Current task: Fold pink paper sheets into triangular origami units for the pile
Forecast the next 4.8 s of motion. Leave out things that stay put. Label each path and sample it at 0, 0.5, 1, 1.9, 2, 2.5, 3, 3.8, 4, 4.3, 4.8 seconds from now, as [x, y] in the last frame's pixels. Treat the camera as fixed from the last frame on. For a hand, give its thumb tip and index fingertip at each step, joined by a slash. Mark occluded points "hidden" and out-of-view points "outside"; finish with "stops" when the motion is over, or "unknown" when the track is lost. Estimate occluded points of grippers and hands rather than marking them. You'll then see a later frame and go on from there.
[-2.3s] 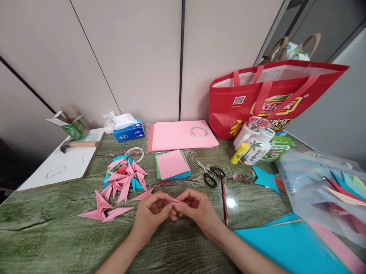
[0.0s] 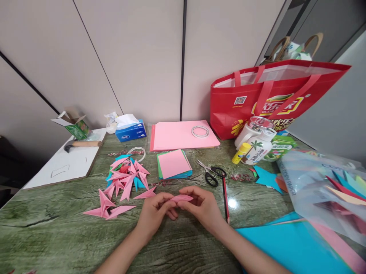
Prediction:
folded pink paper unit: [148, 193] [148, 193] [148, 193] [148, 193] [148, 193] hidden hidden hidden hidden hidden [155, 186]
left hand: [177, 201]/[178, 202] [177, 201]/[179, 201] [178, 205]/[177, 208] [137, 178]/[150, 176] [146, 181]/[149, 171] [169, 198]/[172, 183] [167, 197]/[172, 185] [164, 200]/[171, 190] [161, 197]/[170, 187] [157, 195]/[165, 184] [155, 190]/[157, 184]
right hand: [178, 204]/[179, 194] [179, 202]/[181, 192] [177, 203]/[180, 208] [187, 191]/[181, 187] [187, 191]/[181, 188] [184, 197]/[176, 196] [182, 198]/[173, 197] [177, 202]/[170, 189] [179, 202]/[172, 191] [182, 199]/[175, 193] [189, 192]/[182, 189]

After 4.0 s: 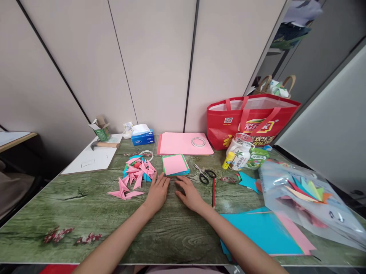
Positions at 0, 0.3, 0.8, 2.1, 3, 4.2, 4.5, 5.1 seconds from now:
folded pink paper unit: hidden hidden [162, 175] [166, 178] [170, 179] [162, 173] [165, 171] [164, 177]
white tape roll: [146, 155] [146, 155] [146, 155] [146, 155] [146, 155] [185, 153] [186, 170] [176, 178]
left hand: [165, 186]/[172, 180] [162, 185]/[169, 177] [161, 181]/[163, 176] [166, 181]/[167, 180] [173, 182]/[170, 182] [163, 173]/[165, 174] [170, 178]/[171, 176] [170, 174]/[169, 179]
right hand: [178, 192]/[174, 183] [181, 190]/[176, 184] [186, 184]/[182, 182] [209, 210]/[213, 222] [182, 151]/[179, 152] [183, 157]/[179, 154] [187, 174]/[180, 171] [181, 173]/[176, 175]

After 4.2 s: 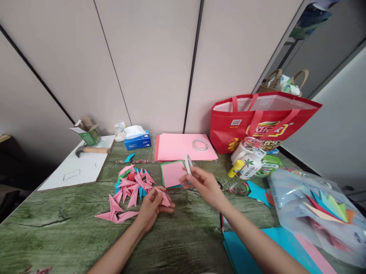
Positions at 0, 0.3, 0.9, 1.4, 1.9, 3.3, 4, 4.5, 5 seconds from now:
folded pink paper unit: [164, 198] [166, 196] [165, 203] [165, 206] [162, 198] [153, 193] stops
white tape roll: [189, 164] [191, 185] [179, 193] [178, 198] [171, 187] [164, 197] [165, 199] stops
black-handled scissors: [210, 186] [210, 186] [210, 186] [210, 186] [210, 186] [190, 191] [185, 192] stops
left hand: [163, 192]/[165, 191] [173, 199]/[173, 195] [172, 194]/[171, 197] [175, 199]/[178, 200] [172, 198]/[174, 194] [166, 192]/[162, 181] [168, 194]/[165, 183] [169, 195]/[166, 184] [168, 192]/[162, 175]
right hand: [189, 175]/[183, 169] [194, 198]/[185, 191] [186, 193]/[180, 194] [184, 187]/[179, 182] [177, 188]/[172, 186] [191, 198]/[181, 186] [186, 198]/[176, 193] [188, 198]/[177, 193] [184, 201]/[179, 189]

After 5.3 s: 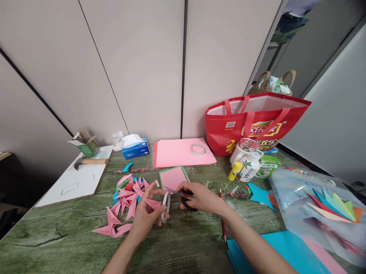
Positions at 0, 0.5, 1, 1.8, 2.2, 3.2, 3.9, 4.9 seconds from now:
white tape roll: [166, 206] [167, 206] [165, 205] [165, 205] [166, 207] [166, 212] [168, 216] [169, 216]
black-handled scissors: [182, 196] [187, 200] [186, 198] [181, 192] [186, 198] [184, 201] [185, 204] [179, 202]
left hand: [166, 203]/[156, 180] [168, 207]/[152, 178] [165, 202]/[143, 178] [165, 201]/[144, 178] [168, 204]/[143, 178] [167, 204]/[142, 179] [169, 209]/[144, 179] [167, 204]/[145, 180]
right hand: [181, 207]/[178, 194] [189, 215]/[183, 195] [185, 211]/[181, 193] [178, 203]/[178, 192] [188, 212]/[182, 195] [186, 207]/[177, 201] [182, 222]/[180, 208] [182, 210]/[178, 197]

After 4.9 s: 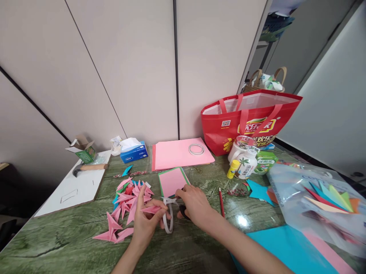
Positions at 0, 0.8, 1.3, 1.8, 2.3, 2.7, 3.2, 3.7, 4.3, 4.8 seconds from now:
white tape roll: [168, 218] [167, 218] [167, 220] [167, 212] [175, 200] [169, 207] [171, 211] [164, 204] [167, 216] [164, 209]
black-handled scissors: [178, 203] [178, 203] [183, 193] [176, 201] [180, 195] [177, 199] [174, 201] [176, 199] [176, 201] [191, 204]
left hand: [166, 206]/[144, 183] [168, 207]/[151, 185] [168, 208]/[151, 184] [165, 205]/[146, 182] [151, 201]/[142, 183] [163, 205]/[133, 186] [171, 214]/[141, 189] [158, 204]/[134, 182] [150, 207]/[140, 178] [147, 200]/[137, 173]
right hand: [182, 212]/[178, 199] [180, 214]/[178, 199] [187, 196]/[189, 194] [167, 213]/[170, 200] [170, 207]/[174, 195] [165, 213]/[171, 198] [162, 210]/[169, 201] [165, 203]/[163, 189] [164, 206]/[164, 204] [186, 224]/[183, 207]

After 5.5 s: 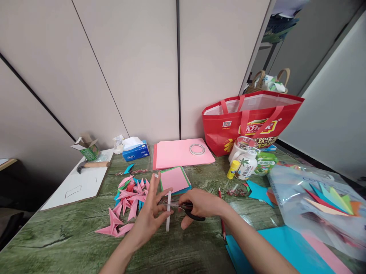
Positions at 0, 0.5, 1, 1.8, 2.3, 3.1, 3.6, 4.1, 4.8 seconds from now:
white tape roll: [169, 212] [171, 216] [173, 223] [167, 214] [163, 218] [173, 213] [165, 211] [169, 208] [168, 212]
black-handled scissors: [188, 209] [189, 211] [188, 207] [185, 194] [183, 193] [180, 194] [181, 197] [182, 204] [183, 202]
left hand: [172, 209]/[152, 175] [175, 214]/[158, 179] [176, 219]/[156, 179] [163, 202]/[139, 171] [158, 194]/[135, 171] [159, 191]/[141, 170] [156, 183]/[145, 167] [160, 184]/[148, 169] [165, 188]/[151, 170]
right hand: [182, 230]/[184, 216] [185, 230]/[185, 219] [185, 224]/[186, 212] [176, 202]/[179, 192] [171, 204]/[178, 195] [172, 202]/[177, 196] [173, 206]/[177, 198] [181, 222]/[180, 204] [183, 218]/[183, 203]

